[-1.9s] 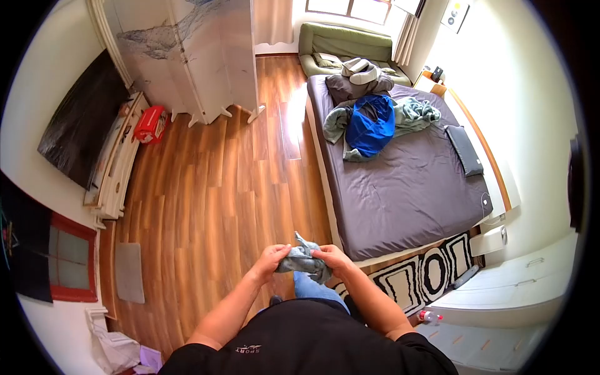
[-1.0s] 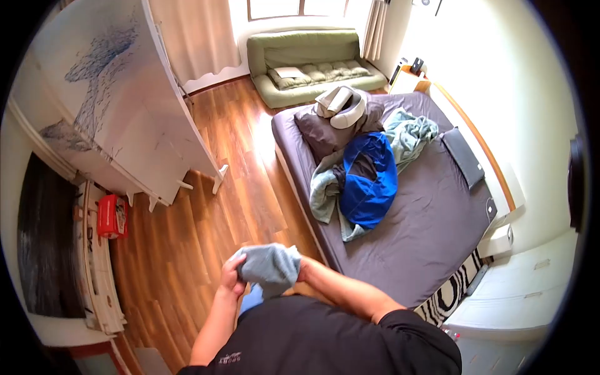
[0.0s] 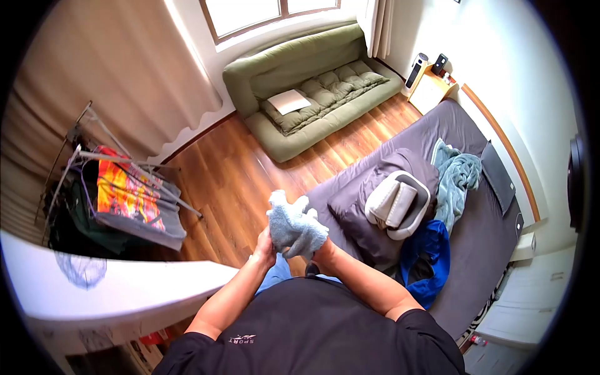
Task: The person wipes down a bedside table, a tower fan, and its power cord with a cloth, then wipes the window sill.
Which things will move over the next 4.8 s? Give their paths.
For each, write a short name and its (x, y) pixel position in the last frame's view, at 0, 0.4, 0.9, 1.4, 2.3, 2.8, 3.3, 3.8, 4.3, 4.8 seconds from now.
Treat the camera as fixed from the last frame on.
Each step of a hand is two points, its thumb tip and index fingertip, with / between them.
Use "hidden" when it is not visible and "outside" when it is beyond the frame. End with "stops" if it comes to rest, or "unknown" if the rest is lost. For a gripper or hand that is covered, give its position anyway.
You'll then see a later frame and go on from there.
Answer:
light blue cleaning cloth: (295, 228) (278, 145) (319, 102) (375, 68) (431, 64) (443, 72) (447, 65) (452, 68) (450, 54) (445, 57)
tall black and teal box: (439, 64) (439, 64) (439, 64) (439, 64) (439, 64) (439, 64) (439, 64) (446, 61) (444, 56) (440, 51)
left hand: (273, 216)/(287, 217) (261, 144)/(267, 148) (305, 111)/(309, 112) (365, 70)/(366, 74) (424, 59)/(423, 62) (434, 53)/(432, 54) (440, 59)/(440, 53) (446, 63)/(449, 58) (445, 58)/(446, 54) (444, 48)/(440, 45)
right hand: (283, 224)/(281, 217) (262, 134)/(265, 119) (302, 80)/(306, 76) (372, 55)/(375, 52) (429, 58)/(430, 59) (448, 75)/(447, 70) (444, 62)/(447, 64) (451, 68)/(452, 68) (447, 52)/(448, 52) (446, 54)/(442, 54)

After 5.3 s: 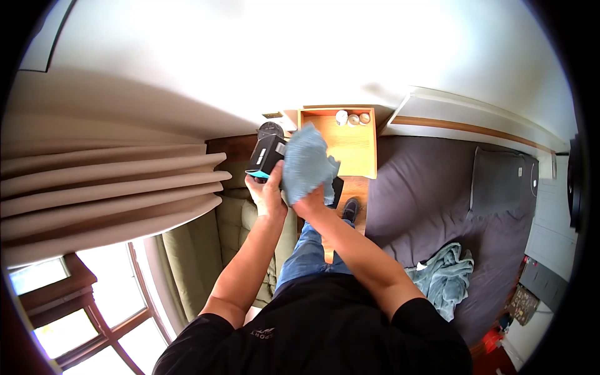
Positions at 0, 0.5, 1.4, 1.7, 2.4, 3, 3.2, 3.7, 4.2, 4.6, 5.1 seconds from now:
light blue cleaning cloth: (307, 164) (311, 199) (315, 141) (313, 124) (316, 129) (348, 163) (349, 163) (357, 145) (332, 151) (360, 154) (360, 146)
tall black and teal box: (267, 159) (269, 184) (310, 192) (310, 190) (312, 189) (305, 153) (310, 122) stops
left hand: (279, 161)/(259, 161) (266, 188)/(243, 168) (306, 201)/(303, 177) (306, 198)/(303, 175) (309, 199)/(304, 175) (311, 169)/(296, 137) (314, 137)/(300, 106) (312, 130)/(301, 101) (302, 155)/(290, 139) (301, 164)/(296, 154) (352, 129)/(346, 109)
right hand: (286, 176)/(288, 154) (312, 174)/(310, 177) (317, 153)/(314, 140) (314, 125)/(312, 115) (319, 137)/(317, 126) (346, 174)/(348, 162) (346, 174)/(350, 162) (350, 149)/(360, 141) (337, 163)/(334, 151) (353, 163)/(361, 153) (349, 160)/(359, 147)

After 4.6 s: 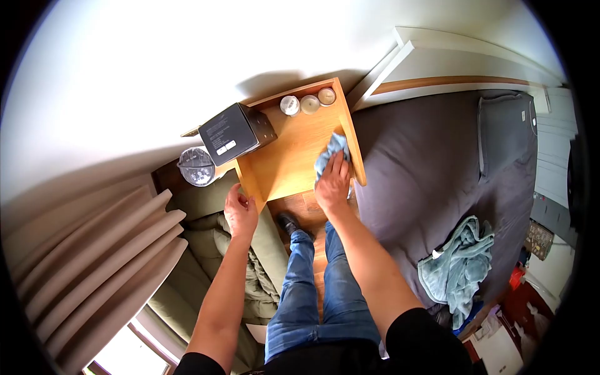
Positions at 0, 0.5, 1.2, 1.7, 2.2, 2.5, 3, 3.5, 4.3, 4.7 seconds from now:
light blue cleaning cloth: (333, 153) (331, 141) (329, 150) (289, 118) (316, 157) (328, 156) (326, 156) (328, 122) (319, 109) (316, 163)
white pill bottle: (290, 105) (290, 105) (304, 129) (272, 172) (257, 168) stops
candle in amber glass jar: (326, 97) (326, 97) (326, 97) (326, 97) (326, 97) (326, 97) (327, 97) (310, 140) (316, 137) (323, 111)
left hand: (251, 196)/(240, 184) (311, 125)/(292, 98) (310, 135)/(303, 117) (274, 181)/(267, 161) (294, 181)/(284, 155) (330, 115)/(320, 88) (334, 102)/(318, 86) (318, 143)/(302, 132) (324, 141)/(307, 128) (327, 116)/(313, 103)
right hand: (327, 169)/(335, 152) (320, 166)/(330, 144) (328, 167)/(331, 149) (287, 130)/(282, 113) (317, 169)/(315, 155) (319, 173)/(320, 152) (322, 176)/(321, 152) (319, 140)/(328, 120) (317, 123)/(323, 105) (316, 180)/(316, 164)

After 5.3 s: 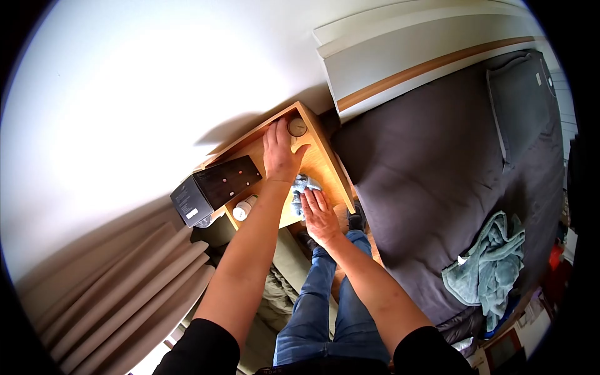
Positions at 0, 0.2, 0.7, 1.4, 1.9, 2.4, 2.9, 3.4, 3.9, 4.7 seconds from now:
light blue cleaning cloth: (304, 189) (305, 189) (303, 190) (292, 196) (313, 192) (272, 197) (300, 181) (264, 215) (297, 181) (342, 192)
white pill bottle: (245, 208) (245, 208) (245, 208) (267, 201) (259, 144) stops
left hand: (306, 141)/(284, 117) (291, 146)/(259, 134) (285, 206)/(264, 197) (271, 211)/(257, 198) (268, 147)/(247, 133) (262, 212)/(252, 205) (240, 187)/(239, 181) (250, 218)/(245, 210) (239, 223)/(235, 227) (240, 222)/(237, 227)
right hand: (306, 210)/(303, 193) (306, 210)/(303, 193) (307, 208)/(304, 191) (299, 213)/(292, 199) (312, 209)/(311, 191) (274, 216)/(269, 200) (302, 197)/(297, 178) (274, 226)/(264, 213) (317, 166)/(313, 143) (339, 196)/(348, 194)

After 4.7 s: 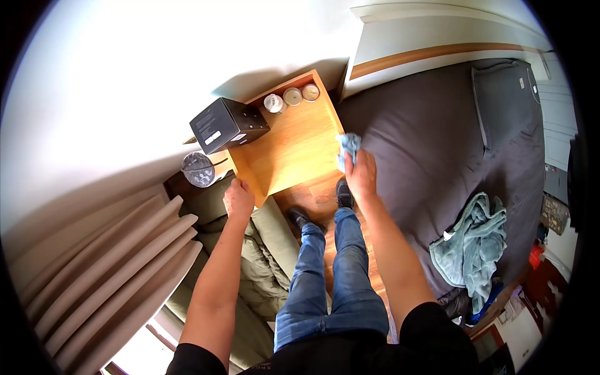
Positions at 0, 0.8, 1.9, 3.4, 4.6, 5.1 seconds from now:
light blue cleaning cloth: (348, 149) (280, 208) (215, 116) (230, 162) (304, 166) (303, 177)
left hand: (246, 179)/(242, 184) (245, 178)/(242, 184) (212, 118)/(213, 117) (222, 168)/(230, 156) (297, 168)/(294, 165) (280, 184)/(281, 178)
right hand: (346, 152)/(353, 152) (283, 198)/(285, 201) (333, 127)/(340, 115) (340, 127)/(335, 118) (337, 130)/(331, 122) (339, 132)/(333, 123)

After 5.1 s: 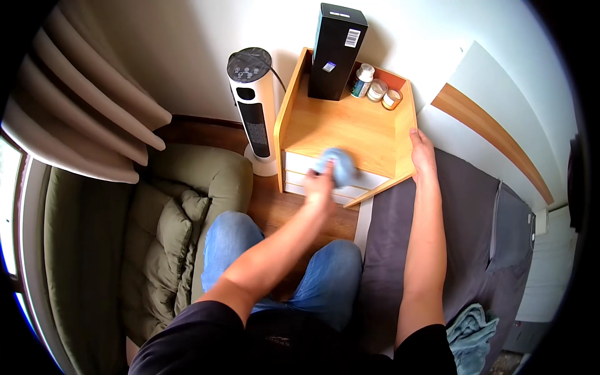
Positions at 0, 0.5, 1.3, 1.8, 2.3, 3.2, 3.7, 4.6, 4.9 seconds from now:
light blue cleaning cloth: (336, 166) (301, 179) (385, 187) (385, 149) (423, 184) (379, 189) (300, 178) (326, 195) (350, 198)
left hand: (305, 153)/(308, 152) (285, 168)/(285, 169) (386, 179)/(393, 175) (378, 143)/(367, 134) (370, 149)/(380, 126) (279, 119)/(283, 109) stops
right hand: (413, 126)/(405, 124) (414, 124)/(406, 123) (412, 122)/(404, 122) (426, 137)/(435, 130) (433, 186)/(452, 175) (364, 184)/(379, 190) (298, 172)/(302, 170) (333, 191)/(332, 187) (357, 197)/(363, 198)

